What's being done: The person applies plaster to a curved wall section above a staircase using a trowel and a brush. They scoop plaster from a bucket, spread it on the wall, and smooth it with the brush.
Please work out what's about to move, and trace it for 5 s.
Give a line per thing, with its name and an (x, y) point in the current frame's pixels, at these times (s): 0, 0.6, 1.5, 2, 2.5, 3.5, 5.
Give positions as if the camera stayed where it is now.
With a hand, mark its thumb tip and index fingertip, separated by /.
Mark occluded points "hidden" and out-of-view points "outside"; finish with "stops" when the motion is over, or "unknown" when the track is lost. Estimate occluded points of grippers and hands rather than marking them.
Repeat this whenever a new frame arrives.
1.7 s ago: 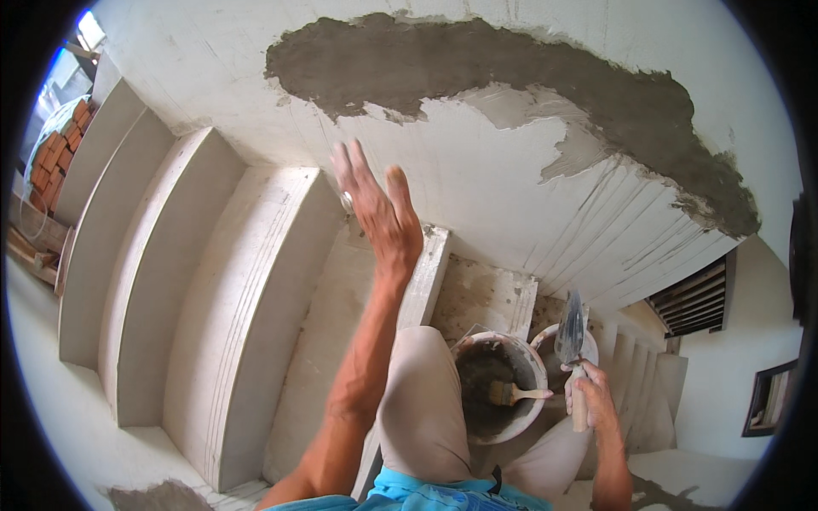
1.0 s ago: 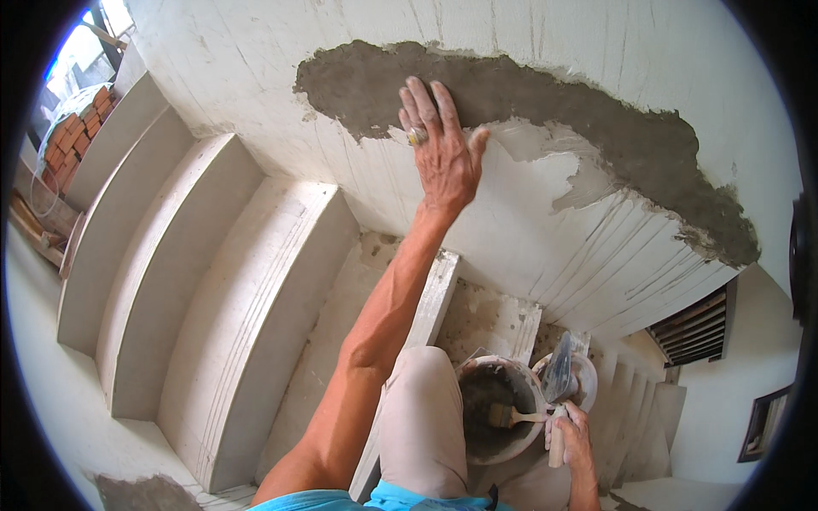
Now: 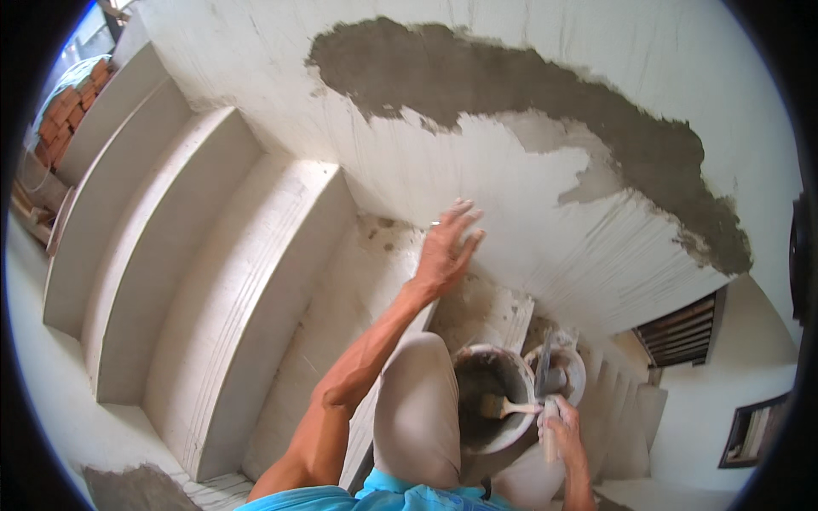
steel trowel with wooden handle: (542, 387) (533, 335) (523, 398) (527, 400) (530, 402) (489, 337) (473, 371)
left hand: (480, 234)/(479, 211) (529, 395)/(531, 371) (502, 335)/(498, 332) (502, 333)/(497, 331) (505, 384)/(497, 386) (505, 357)/(507, 368) (445, 382)/(454, 366)
right hand: (546, 421)/(541, 406) (535, 387)/(557, 342) (552, 411)/(549, 401) (554, 425)/(547, 406) (555, 425)/(542, 412) (525, 400)/(522, 391) (533, 424)/(531, 418)

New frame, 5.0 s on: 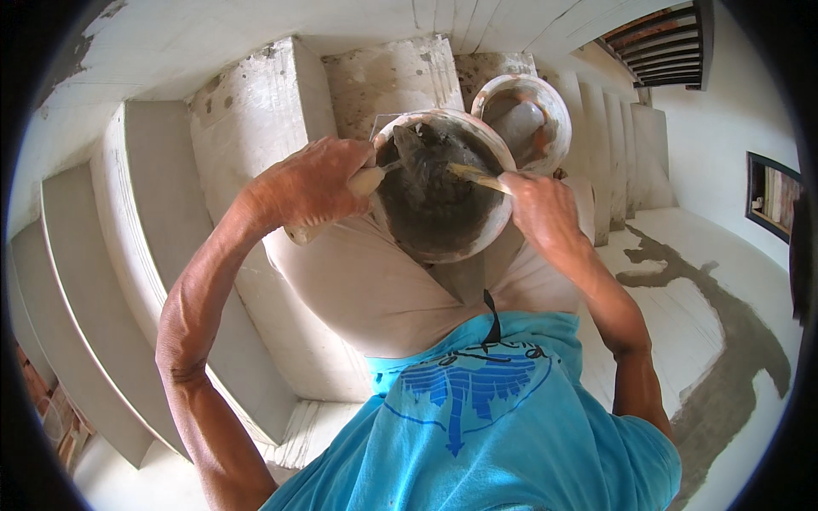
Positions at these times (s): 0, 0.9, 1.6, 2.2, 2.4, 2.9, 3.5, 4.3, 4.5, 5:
steel trowel with wooden handle: (389, 167) (385, 169) (335, 61) (269, 50) (271, 52) (294, 49) (306, 47) stops
paintbrush with wooden handle: (460, 171) (439, 164) (441, 161) (474, 148) (593, 14) hidden hidden hidden hidden hidden
left hand: (357, 207)/(363, 175) (333, 212)/(353, 169) (337, 141)/(356, 108) (317, 90)/(309, 75) (316, 88)/(303, 74) (335, 88)/(314, 72) (342, 90)/(329, 79) (347, 86)/(333, 74) stops
right hand: (519, 194)/(513, 186) (472, 180)/(472, 176) (455, 177)/(454, 171) (508, 161)/(503, 157) (630, 75)/(622, 51) unknown

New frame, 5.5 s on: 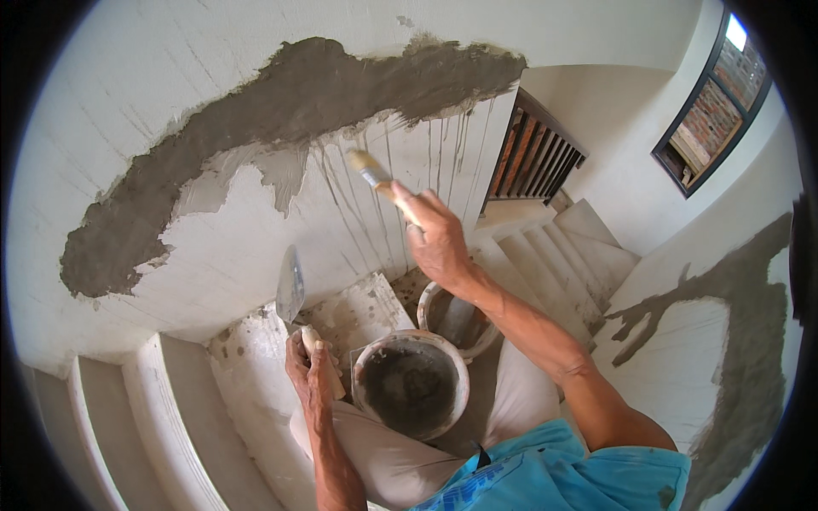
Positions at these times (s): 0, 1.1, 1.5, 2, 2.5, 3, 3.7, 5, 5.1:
steel trowel with wooden handle: (290, 316) (284, 315) (284, 316) (288, 313) (285, 315) (286, 314) (272, 312) (276, 320) (276, 319)
paintbrush with wooden handle: (376, 178) (518, 101) (530, 88) (522, 79) (490, 77) (464, 82) (407, 370) (502, 158) (502, 133)
right hand: (410, 222)/(399, 186) (514, 132)/(523, 112) (529, 121)/(539, 97) (520, 119)/(528, 91) (499, 124)/(505, 86) (479, 133)/(477, 92) (432, 365)/(434, 364) (519, 204)/(504, 183) (514, 182)/(500, 163)

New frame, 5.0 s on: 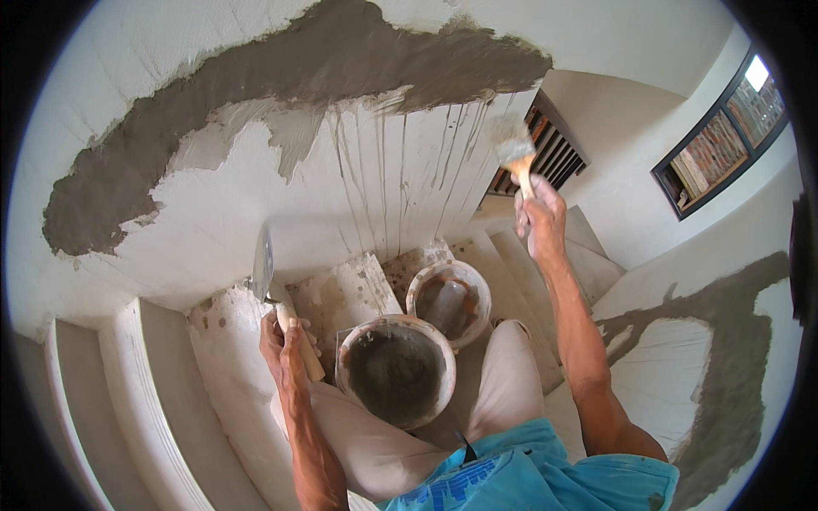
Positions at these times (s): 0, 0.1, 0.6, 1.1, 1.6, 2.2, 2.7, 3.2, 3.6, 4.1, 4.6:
paintbrush with wooden handle: (515, 152) (519, 127) (518, 99) (500, 106) (493, 110) (538, 101) (494, 101) (447, 102) (372, 126) (362, 131) (394, 103)
right hand: (527, 200)/(514, 177) (525, 177)/(513, 156) (525, 145)/(520, 130) (513, 150)/(504, 135) (514, 145)/(501, 137) (544, 142)/(547, 122) (491, 152)/(505, 117) (451, 164)/(464, 125) (396, 190)/(397, 148) (395, 191)/(389, 148) (418, 168)/(418, 124)

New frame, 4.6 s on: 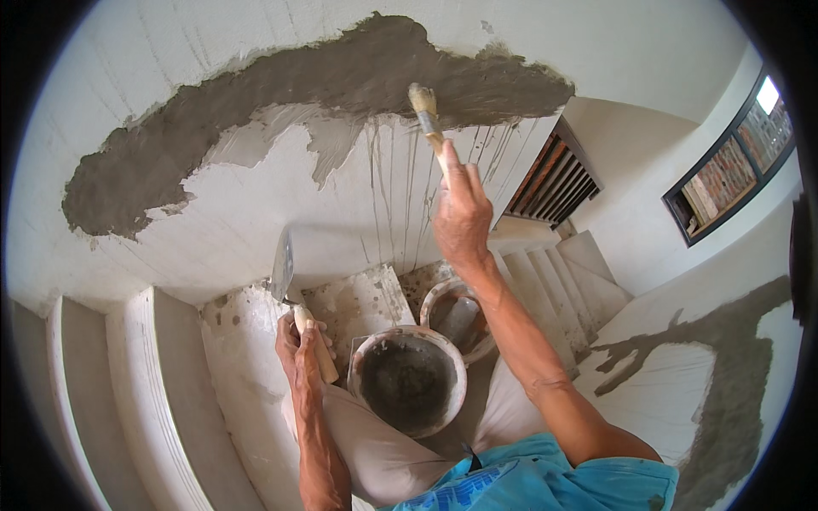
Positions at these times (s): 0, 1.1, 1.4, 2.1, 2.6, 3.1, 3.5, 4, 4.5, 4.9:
paintbrush with wooden handle: (428, 120) (553, 108) (491, 115) (484, 106) (446, 88) (407, 81) (383, 124) (358, 132) (403, 203) (408, 366)
right hand: (446, 184)/(449, 143) (564, 160)/(563, 122) (511, 173)/(508, 133) (496, 171)/(500, 129) (461, 158)/(465, 109) (434, 152)/(422, 102) (432, 182)/(407, 137) (408, 182)/(376, 146) (455, 229)/(421, 205) (440, 356)/(434, 356)

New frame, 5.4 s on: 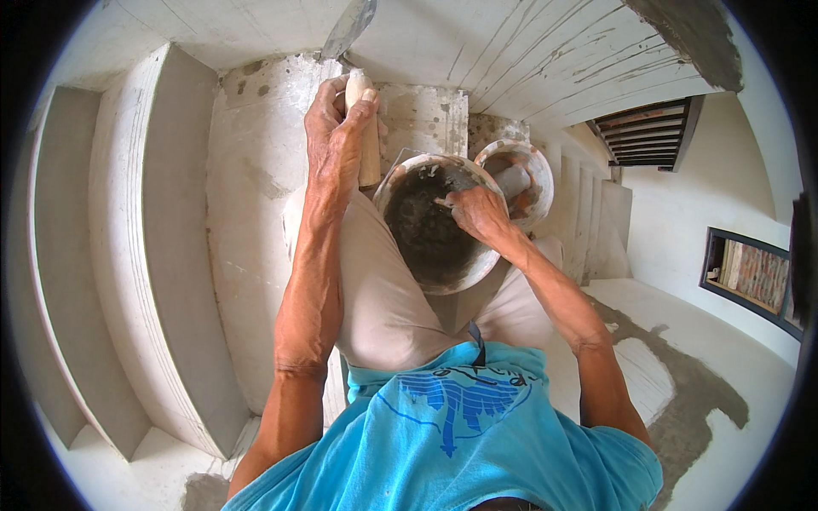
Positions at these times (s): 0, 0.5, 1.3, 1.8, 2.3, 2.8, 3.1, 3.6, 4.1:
paintbrush with wooden handle: (442, 202) (438, 200) (471, 208) (603, 52) hidden hidden hidden hidden hidden
right hand: (459, 208)/(451, 201) (457, 216)/(454, 206) (500, 210)/(498, 207) (667, 148)/(635, 111) (665, 10)/outside outside (675, 3)/outside unknown

